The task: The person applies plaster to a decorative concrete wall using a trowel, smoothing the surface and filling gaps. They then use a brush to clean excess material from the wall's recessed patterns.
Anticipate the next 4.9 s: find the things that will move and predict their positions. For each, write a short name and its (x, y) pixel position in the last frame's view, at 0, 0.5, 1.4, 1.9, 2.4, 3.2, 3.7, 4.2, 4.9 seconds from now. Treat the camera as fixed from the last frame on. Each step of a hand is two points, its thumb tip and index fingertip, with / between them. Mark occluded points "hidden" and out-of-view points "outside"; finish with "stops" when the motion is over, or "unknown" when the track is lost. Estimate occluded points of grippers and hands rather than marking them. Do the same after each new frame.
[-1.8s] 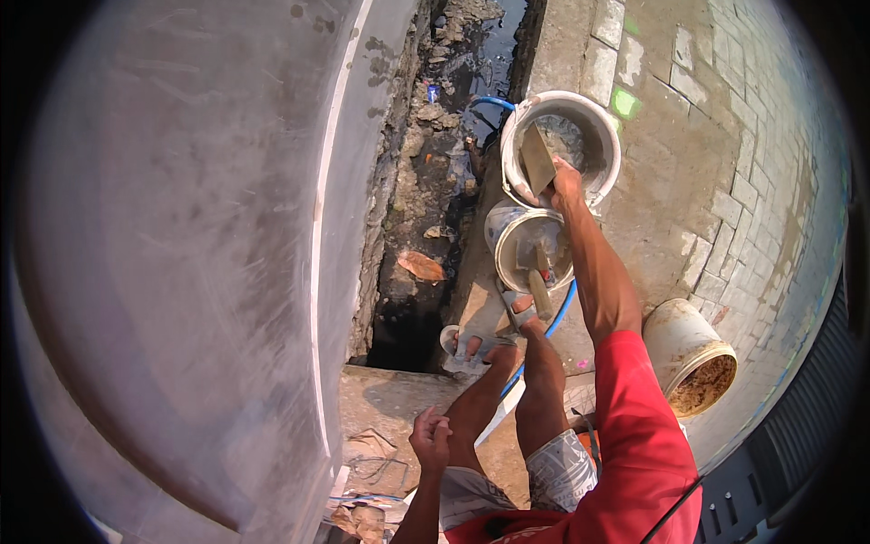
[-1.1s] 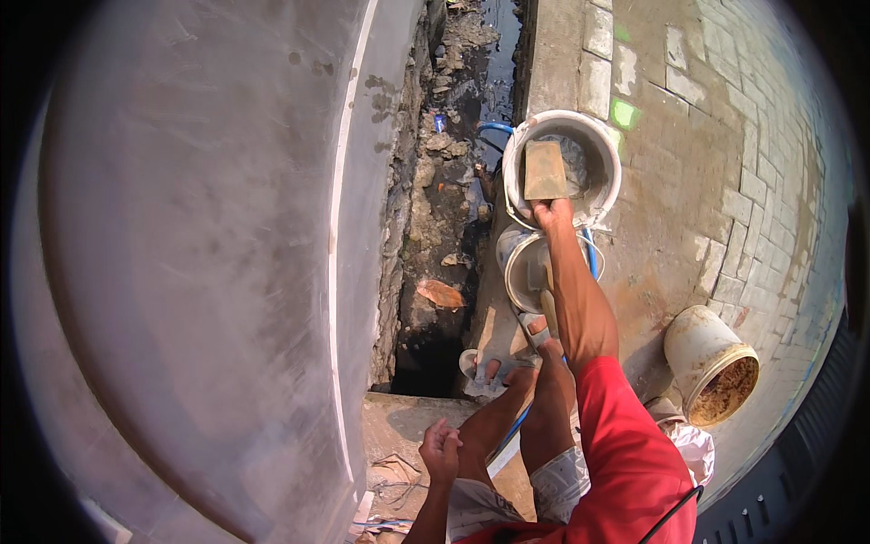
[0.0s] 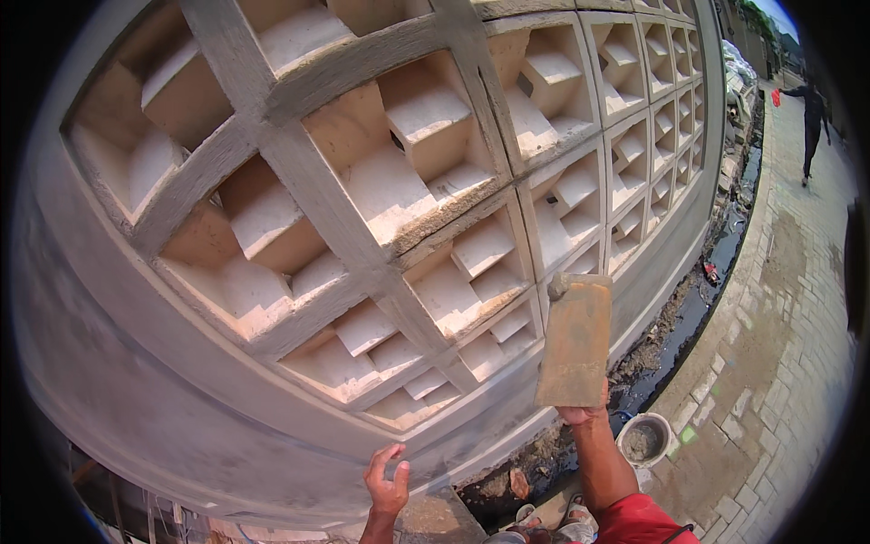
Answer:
metal plastering trowel with wooden handle: (575, 343) (541, 202) (532, 180) (539, 219) (533, 221) (586, 209) hidden hidden (568, 108)
left hand: (405, 462)/(396, 446) (205, 405)/(168, 385) unknown
right hand: (587, 362)/(568, 343) (561, 219)/(565, 178) (549, 209)/(567, 161) (555, 241)/(564, 192) (550, 239)/(558, 195) (601, 223)/(605, 174) unknown

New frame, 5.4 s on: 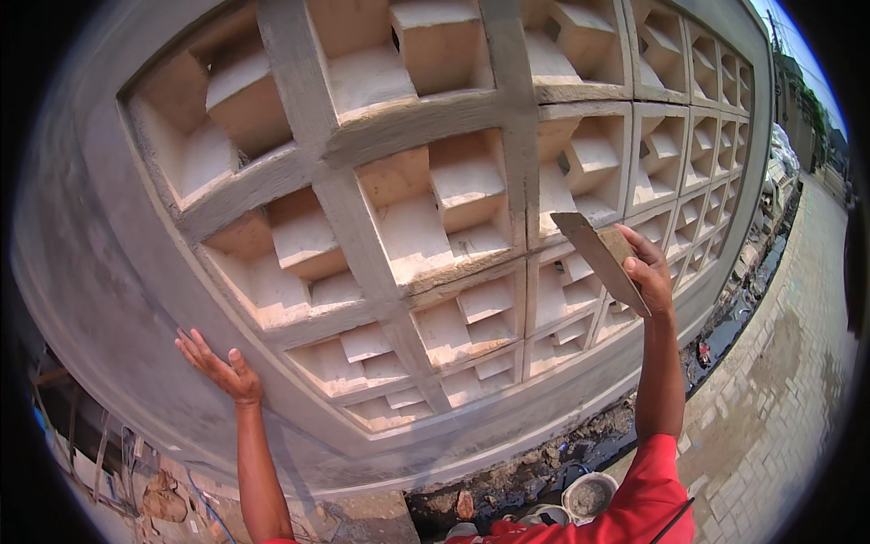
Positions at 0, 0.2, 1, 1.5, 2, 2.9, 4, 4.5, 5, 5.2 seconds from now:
metal plastering trowel with wooden handle: (601, 261) (563, 240) (548, 209) (561, 227) (553, 247) (495, 412) (284, 511) (316, 526) (344, 536) (311, 542)
right hand: (621, 264)/(611, 226) (593, 265)/(594, 220) (564, 243)/(571, 193) (571, 256)/(582, 209) (568, 271)/(579, 226) (507, 406)/(498, 379) (279, 502)/(282, 502) (329, 496)/(338, 497) (338, 536)/(346, 536) outside

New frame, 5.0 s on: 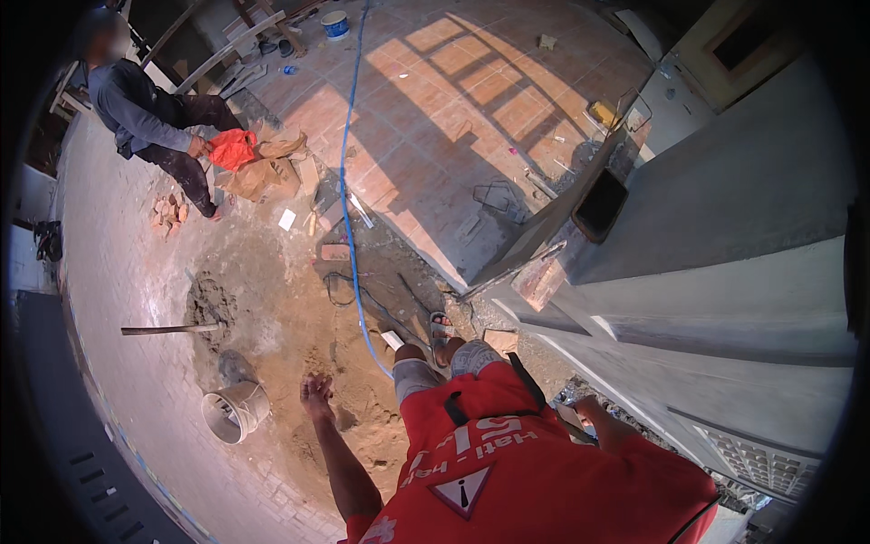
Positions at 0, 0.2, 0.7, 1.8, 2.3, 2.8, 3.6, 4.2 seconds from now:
metal plastering trowel with wooden handle: (570, 415) (552, 412) (480, 424) (343, 370) hidden hidden hidden hidden
pale gray rectangular plastering float: (472, 227) (472, 227) (472, 227) (472, 227) (472, 227) (464, 233) (408, 51) (264, 83)
left hand: (313, 380)/(315, 375) (295, 355)/(299, 354) (295, 291)/(296, 293) (400, 152)/(401, 152) (441, 221)/(450, 224) (462, 238)/(465, 241) (394, 77)/(403, 81) (275, 121)/(270, 124)
right hand: (565, 411)/(568, 412) (552, 421)/(547, 413) (483, 431)/(479, 417) (354, 355)/(349, 359) (292, 308)/(285, 310) (307, 295)/(302, 298) (415, 220)/(411, 227) (347, 43)/(346, 51)

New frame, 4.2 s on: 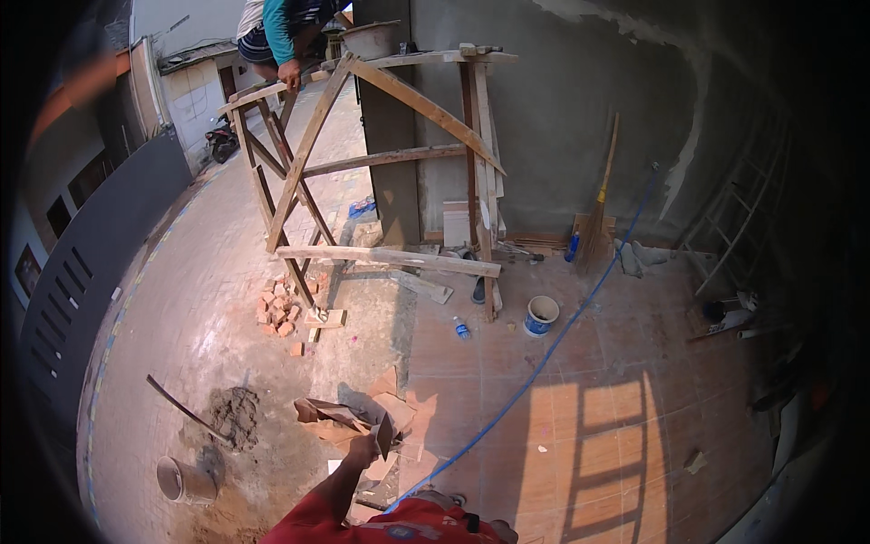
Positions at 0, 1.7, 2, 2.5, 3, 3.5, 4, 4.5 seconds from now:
metal plastering trowel with wooden handle: hidden hidden hidden hidden (438, 513) (400, 516) (364, 516) (395, 509)
pale gray rectangular plastering float: (385, 437) outside outside outside hidden hidden hidden hidden
left hand: (376, 450)/(371, 444) (391, 164)/(386, 163) (434, 347)/(425, 348) (483, 329)/(477, 332) (493, 343)/(487, 343) (558, 443)/(556, 441) (560, 527)/(559, 525) outside
right hand: (485, 506)/(480, 503) (480, 153)/(479, 156) (532, 220)/(530, 224) (599, 409)/(596, 415) (446, 513)/(434, 517) (378, 526)/(375, 524) (363, 526)/(359, 523) (387, 515)/(382, 512)

